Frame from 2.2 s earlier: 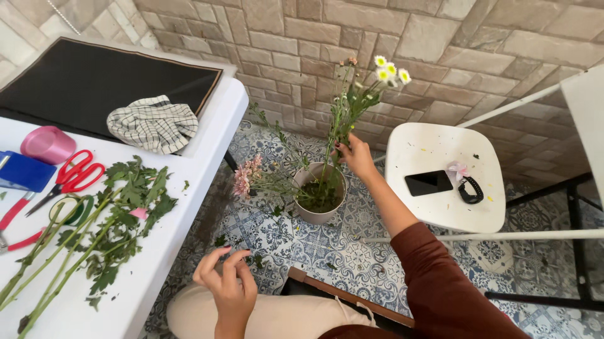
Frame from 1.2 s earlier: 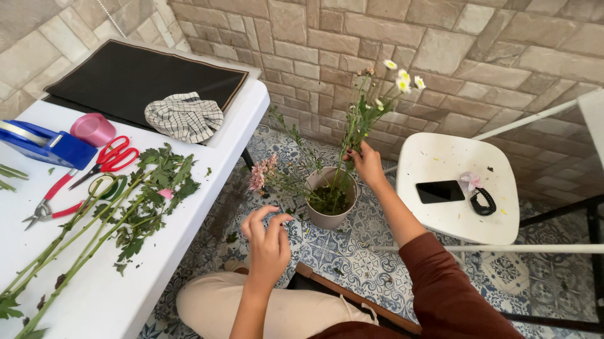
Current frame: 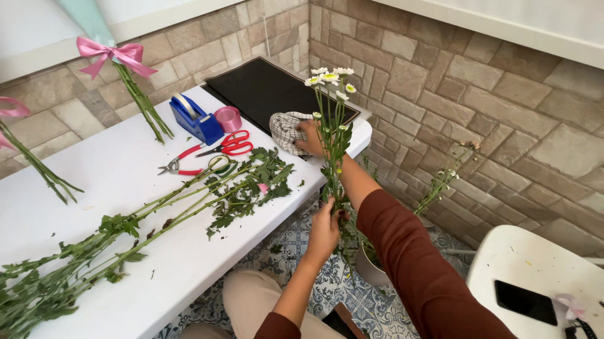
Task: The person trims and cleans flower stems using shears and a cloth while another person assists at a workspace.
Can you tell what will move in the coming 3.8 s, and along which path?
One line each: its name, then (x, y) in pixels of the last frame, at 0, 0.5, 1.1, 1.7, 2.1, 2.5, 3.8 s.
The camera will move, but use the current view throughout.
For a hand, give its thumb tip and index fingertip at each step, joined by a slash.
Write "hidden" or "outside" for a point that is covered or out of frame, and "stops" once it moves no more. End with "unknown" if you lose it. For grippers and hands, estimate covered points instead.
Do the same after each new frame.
white daisy stem: (333, 174) (337, 161) (393, 164) (387, 148) (394, 151) (385, 143) (250, 129)
checkered cloth: (291, 131) (411, 149) (374, 250) (388, 262) (383, 266) (387, 285) (419, 223)
left hand: (335, 214)/(341, 198) (340, 193)/(346, 181) (392, 195)/(402, 182) (401, 172)/(410, 154) (405, 175)/(417, 159) (402, 163)/(410, 145) (279, 147)/(272, 122)
right hand: (295, 143)/(297, 129) (422, 153)/(422, 145) (375, 246)/(379, 230) (402, 258)/(405, 254) (398, 258)/(400, 262) (408, 277)/(408, 282) (429, 213)/(426, 225)

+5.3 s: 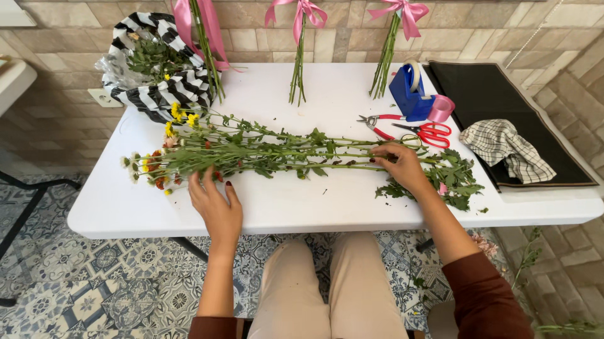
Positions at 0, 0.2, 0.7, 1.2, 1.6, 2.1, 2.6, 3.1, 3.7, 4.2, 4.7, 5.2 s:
white daisy stem: (264, 155) (266, 154) (278, 134) stops
red-handled pruning shears: (379, 123) (379, 123) (379, 123) (379, 123) (382, 122) (408, 76) (450, 103) (515, 156) (467, 188) (386, 220) (376, 216) (378, 212)
yellow chrysanthemum stem: (283, 168) (283, 168) (283, 168) (283, 168) (286, 158) (284, 162) (285, 159) (301, 162) (262, 131) (308, 181) (307, 185) (307, 186)
yellow chrysanthemum stem: (274, 137) (275, 137) (288, 126) stops
bunch of orange-red flower stems: (245, 158) (247, 157) (260, 140) (262, 144) stops
left hand: (227, 186)/(211, 168) (249, 180)/(209, 161) (244, 155)/(209, 128) (254, 153)/(239, 138) (277, 166)/(283, 159) (273, 164)/(276, 159) (265, 157)/(277, 156) (286, 163)/(296, 160) (248, 133)/(264, 135) (290, 182)/(304, 183) stops
right hand: (374, 158)/(370, 148) (364, 168)/(364, 143) (362, 136)/(362, 124) (394, 113)/(390, 113) (377, 133)/(379, 120) (435, 66)/(427, 68) (462, 113)/(448, 101) (530, 151)/(529, 122) (475, 178)/(444, 163) (388, 209)/(363, 214) (378, 202)/(353, 211) (381, 200)/(356, 211)

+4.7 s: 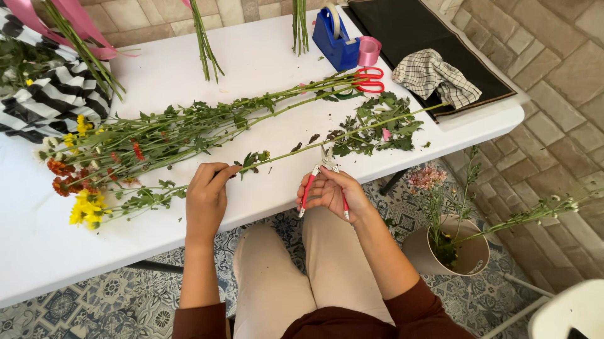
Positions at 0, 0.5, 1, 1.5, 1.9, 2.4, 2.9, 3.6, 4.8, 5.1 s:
red-handled pruning shears: (325, 181) (326, 177) (339, 171) (324, 179) (331, 177) (315, 186) (314, 183) (301, 188) (298, 182) (288, 197)
left hand: (221, 174)/(238, 170) (222, 176)/(239, 172) (224, 177)/(241, 173) (226, 176)/(241, 173) (227, 178)/(242, 174) (229, 178)/(243, 173) (233, 177)/(244, 173) stops
right hand: (323, 167)/(300, 182) (326, 164)/(304, 181) (342, 153)/(326, 179) (327, 161)/(308, 188) (334, 156)/(323, 188) (318, 166)/(294, 197) (317, 160)/(304, 191) (308, 166)/(281, 200) (305, 156)/(287, 190) (294, 174)/(270, 214)

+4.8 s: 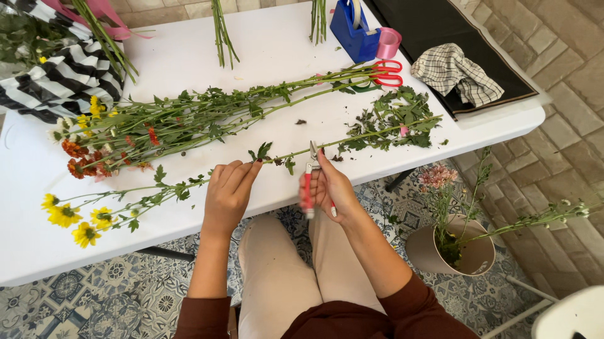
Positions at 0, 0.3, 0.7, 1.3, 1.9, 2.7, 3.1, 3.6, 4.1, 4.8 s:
red-handled pruning shears: (314, 176) (304, 191) (303, 189) (297, 194) (281, 191) (284, 192) (290, 187) (344, 152) (352, 153) (299, 187)
yellow chrysanthemum stem: (260, 163) (260, 161) (260, 163) (258, 161) (258, 164) (264, 165) (264, 169) (292, 155) (279, 158) (268, 144)
left hand: (252, 168)/(260, 163) (252, 165)/(260, 161) (255, 167)/(262, 163) (250, 164)/(259, 160) (254, 166)/(259, 167) (252, 165)/(259, 164) (256, 170)/(262, 167) (290, 158)/(297, 154) (238, 199)/(226, 206) (221, 150)/(225, 142)
right hand: (323, 150)/(303, 184) (312, 168)/(286, 207) (306, 162)/(284, 201) (301, 167)/(284, 211) (287, 167)/(262, 208) (290, 169)/(266, 206) (296, 162)/(285, 200) (329, 144)/(321, 141) (337, 142)/(333, 143) (290, 178)/(276, 194)

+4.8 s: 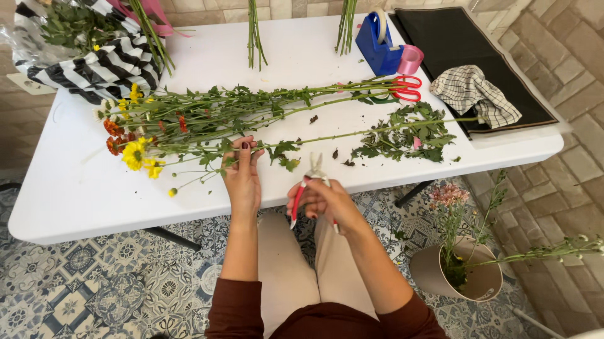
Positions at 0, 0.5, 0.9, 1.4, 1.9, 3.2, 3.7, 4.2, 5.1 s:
red-handled pruning shears: (313, 186) (295, 155) (332, 141) (396, 152) (445, 160) (446, 157) (441, 153) (451, 142) (439, 138)
yellow chrysanthemum stem: (288, 144) (279, 150) (278, 147) (273, 137) (258, 150) (270, 154) (268, 156) (265, 145) (235, 109)
left hand: (245, 145)/(249, 138) (254, 152)/(258, 145) (246, 150)/(253, 145) (209, 147)/(215, 144) (181, 151)/(187, 149) (205, 151)/(210, 151) (209, 153)/(214, 149) (206, 146)/(213, 141) (194, 108)/(199, 101)
right hand: (305, 177)/(290, 191) (288, 154)/(291, 144) (325, 140)/(326, 135) (381, 144)/(375, 143) (428, 165)/(428, 165) (433, 166)/(442, 166) (431, 161)/(441, 161) (439, 147)/(449, 150) (430, 139)/(425, 127)

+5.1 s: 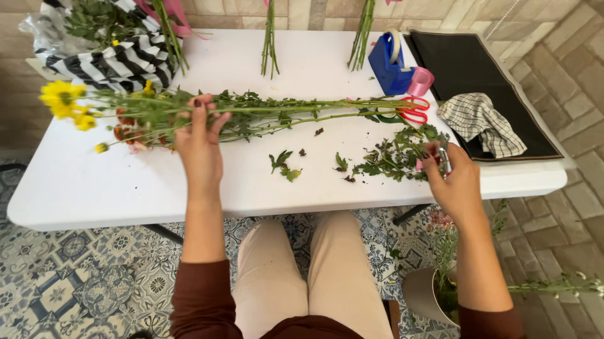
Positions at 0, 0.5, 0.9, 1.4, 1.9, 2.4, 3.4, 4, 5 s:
white daisy stem: (250, 115) (250, 115) (250, 115) (250, 115) (256, 128) (249, 147) (257, 149) (258, 155) (251, 156)
red-handled pruning shears: (441, 158) (491, 130) (357, 115) (330, 65) (337, 75) (327, 79) (308, 120) (329, 89) (327, 112)
yellow chrysanthemum stem: (241, 110) (214, 140) (229, 123) (236, 59) (266, 82) (261, 77) (268, 109) (240, 82) (278, 110)
yellow chrysanthemum stem: (264, 103) (264, 103) (264, 103) (264, 103) (271, 119) (264, 137) (270, 129) (275, 105) (292, 131)
bunch of orange-red flower stems: (241, 128) (241, 128) (241, 128) (241, 128) (246, 137) (235, 159) (242, 157) (243, 162) (235, 164)
left hand: (200, 106)/(206, 100) (128, 143)/(141, 136) (150, 118)/(161, 113) (244, 114)/(215, 76) (251, 147)/(247, 123) (252, 169)/(250, 151) (250, 168)/(249, 146) (247, 170)/(255, 149) (257, 144)/(247, 121)
right hand: (431, 159)/(428, 146) (470, 122)/(466, 116) (353, 120)/(343, 100) (332, 70)/(318, 66) (333, 83)/(329, 80) (324, 86)/(319, 84) (308, 131)/(306, 128) (319, 100)/(318, 102) (328, 118)/(326, 117)

